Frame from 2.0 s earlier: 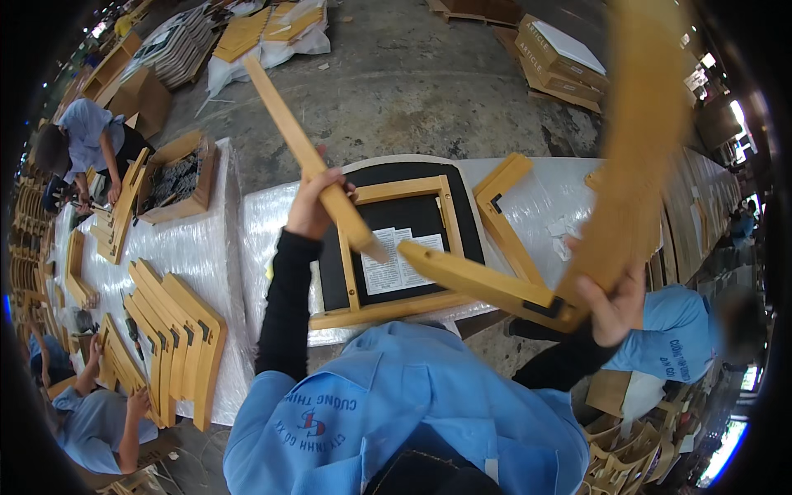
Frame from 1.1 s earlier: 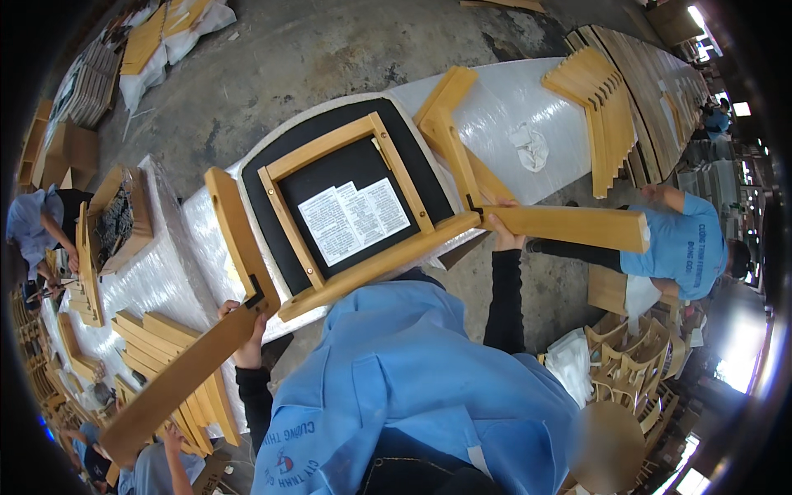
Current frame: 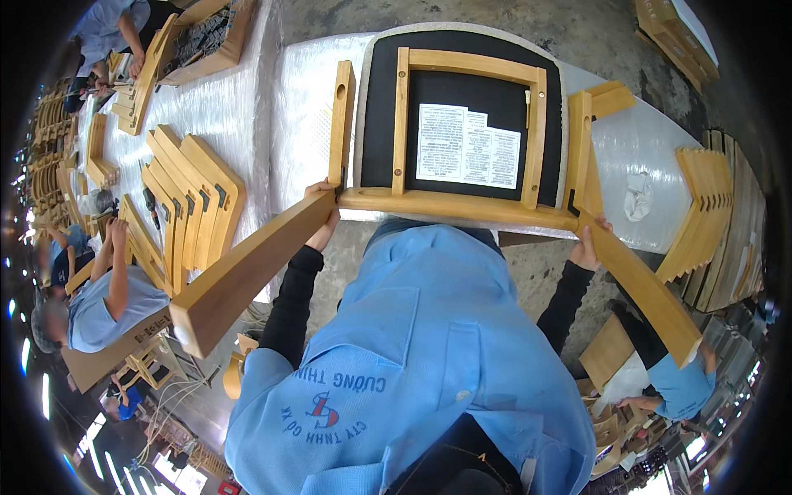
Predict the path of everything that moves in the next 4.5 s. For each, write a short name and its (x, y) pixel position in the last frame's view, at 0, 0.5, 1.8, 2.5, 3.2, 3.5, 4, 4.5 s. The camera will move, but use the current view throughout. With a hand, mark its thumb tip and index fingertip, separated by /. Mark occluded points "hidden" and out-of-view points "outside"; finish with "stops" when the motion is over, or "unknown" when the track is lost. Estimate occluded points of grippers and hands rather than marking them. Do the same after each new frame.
L-shaped wooden chair leg with black bracket: (291, 229) (298, 240) hidden (295, 245) (240, 222) (181, 207) (395, 72) (334, 129)
L-shaped wooden chair leg with black bracket: (613, 257) (617, 260) (617, 255) (617, 257) (649, 268) (736, 266) (511, 3) (347, 100)
right hand: (586, 229)/(604, 222) (592, 229)/(606, 217) (590, 230)/(598, 217) (588, 231)/(595, 215) (630, 235)/(639, 271) (717, 244)/(726, 242) (432, 109)/(437, 48) (424, 129)/(399, 114)

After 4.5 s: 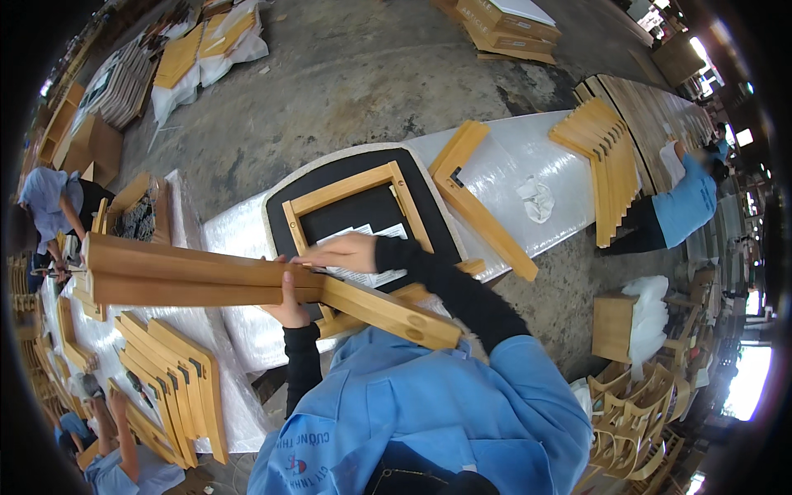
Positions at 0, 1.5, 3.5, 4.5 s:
L-shaped wooden chair leg with black bracket: (247, 293) (292, 280) stops
L-shaped wooden chair leg with black bracket: (247, 272) (292, 271) stops
yellow-backed sticker sheets: hidden (267, 290) (337, 287) (343, 267)
left hand: (287, 273)/(260, 260) (268, 292)/(258, 320) (344, 300)/(339, 291) (351, 287)/(344, 279)
right hand: (316, 263)/(296, 260) (464, 192)/(461, 194) (354, 290)/(352, 283) (347, 301)/(341, 297)

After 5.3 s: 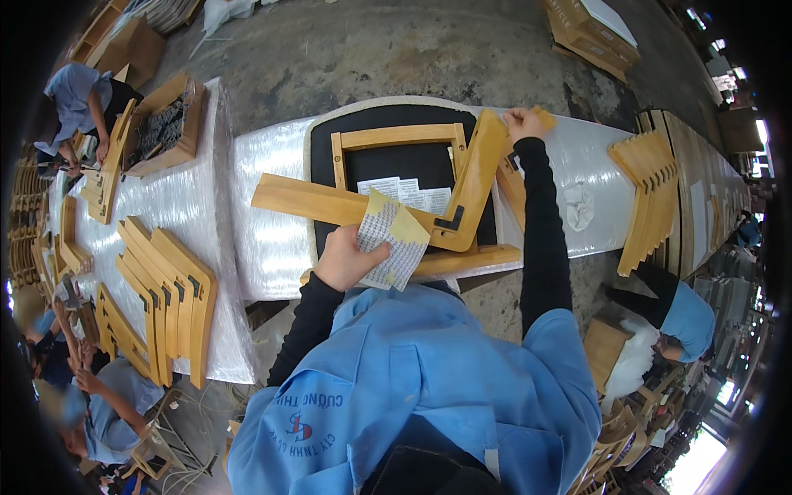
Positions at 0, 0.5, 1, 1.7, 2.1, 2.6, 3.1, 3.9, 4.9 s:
L-shaped wooden chair leg with black bracket: (353, 217) (353, 217) (361, 220) (479, 209) (441, 191) (445, 192) (447, 176) stops
L-shaped wooden chair leg with black bracket: (355, 207) (355, 207) (361, 210) (496, 223) (452, 194) (457, 191) (463, 174) stops
yellow-backed sticker sheets: (391, 240) (373, 232) (224, 206) (330, 210) (358, 215) (362, 235) (383, 232) (365, 234) (318, 253)
left hand: (387, 246)/(379, 234) (371, 239)/(364, 228) (225, 219)/(218, 212) (307, 235)/(336, 204) (350, 222)/(358, 213) (358, 250)/(357, 243) (363, 247)/(365, 231) (362, 245)/(360, 238) (304, 250)/(299, 245)
right hand: (501, 114)/(504, 113) (497, 116)/(502, 114) (377, 237)/(378, 197) (566, 184)/(541, 110) (459, 190)/(436, 170) (453, 195)/(453, 192) (429, 219)/(430, 204) (372, 235)/(371, 227) (287, 207)/(285, 199)

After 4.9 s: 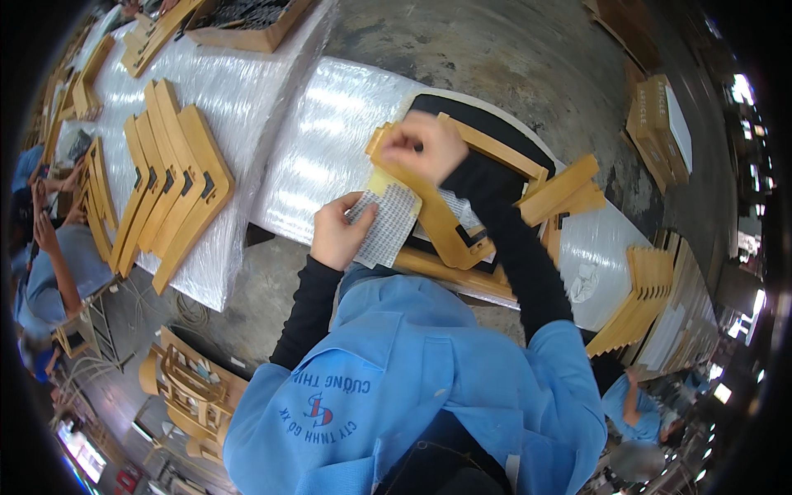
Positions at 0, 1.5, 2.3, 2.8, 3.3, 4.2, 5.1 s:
L-shaped wooden chair leg with black bracket: (538, 208) (538, 208) (538, 208) (527, 211) (529, 238) (576, 234) (589, 243)
L-shaped wooden chair leg with black bracket: (551, 214) (551, 214) (551, 214) (538, 218) (529, 248) (586, 237) (601, 250)
stacked pair of L-shaped wooden legs: (551, 238) (551, 238) (576, 247) (601, 250) stops
yellow-backed sticker sheets: (385, 219) (364, 176) (429, 193) (432, 202) (433, 209) (474, 186) (341, 177)
left hand: (374, 209)/(366, 200) (298, 190)/(294, 178) (285, 202)/(282, 192) (296, 210)/(292, 201) (292, 204)/(288, 195) (315, 198)/(311, 188) (309, 174)/(302, 172)
right hand: (388, 160)/(390, 151) (578, 233)/(589, 235) (571, 266)/(585, 264) (490, 233)/(483, 214) (530, 247)/(545, 228) (558, 241)/(579, 236) (626, 265)/(680, 215)

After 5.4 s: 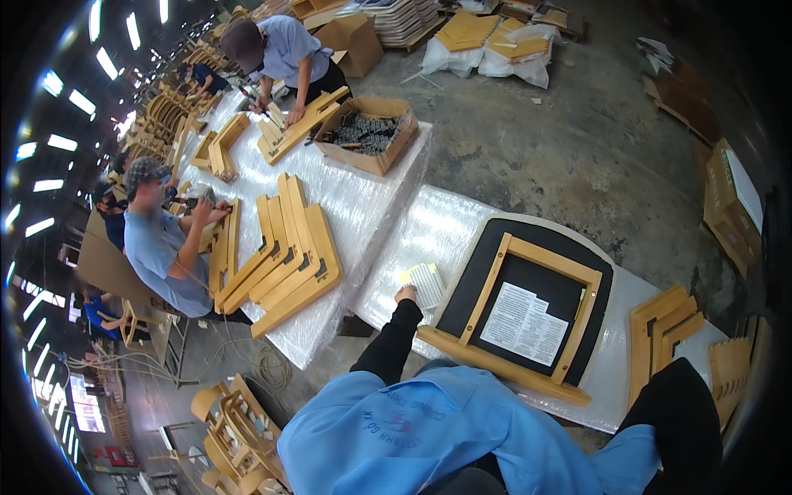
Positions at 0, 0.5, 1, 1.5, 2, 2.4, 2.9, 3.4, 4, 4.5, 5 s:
pair of L-shaped wooden legs with brackets: (318, 283) (318, 283) (318, 283) (318, 283) (310, 291) (310, 288) (320, 303) (304, 325) (585, 301) (603, 309) (539, 251)
left hand: (412, 287)/(412, 286) (406, 295)/(405, 294) (406, 283)/(392, 278) (319, 275)/(331, 273) (298, 262)/(311, 258) (298, 270)/(311, 267) (313, 295)/(324, 286) (294, 321)/(296, 316) (521, 351)/(511, 313) (571, 360)/(588, 321) (539, 308)/(538, 281)
right hand: (539, 374)/(573, 278) (462, 364)/(435, 272) (405, 339)/(342, 256) (401, 323)/(349, 244) (385, 310)/(338, 236) (375, 311)/(337, 247) (343, 340)/(312, 270) (589, 486)/(602, 472) (575, 301)/(601, 263) (647, 284)/(629, 255) (511, 347)/(531, 334)

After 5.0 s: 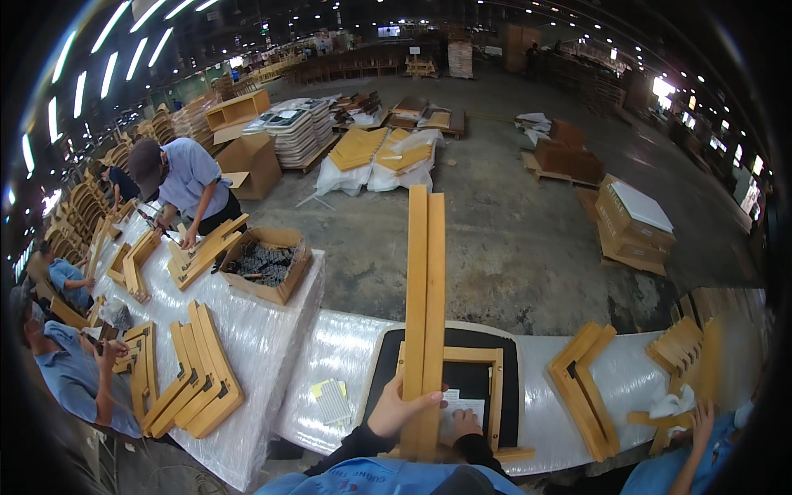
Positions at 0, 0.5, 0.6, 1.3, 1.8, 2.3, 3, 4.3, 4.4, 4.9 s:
pair of L-shaped wooden legs with brackets: (423, 353) (428, 362) (422, 369) (403, 380) (406, 372) (393, 355) (374, 385) (384, 393) stops
thin stick tool with white handle: hidden hidden hidden (492, 369) (492, 373) (446, 410) (425, 422) (427, 437) stops
left hand: (440, 396)/(436, 375) (438, 407)/(431, 379) (435, 414)/(428, 386) (422, 412)/(421, 389) (419, 412)/(417, 386) (408, 400)/(408, 376) (380, 379)/(384, 362) (388, 394)/(388, 373) stops
right hand: (440, 435)/(456, 419) (436, 442)/(443, 441) (437, 442)/(444, 440) (480, 389)/(498, 371) (478, 378)/(493, 373) (457, 413)/(456, 409) (435, 426)/(434, 423) (431, 435)/(425, 432) (430, 438)/(428, 437) (441, 432)/(436, 442)

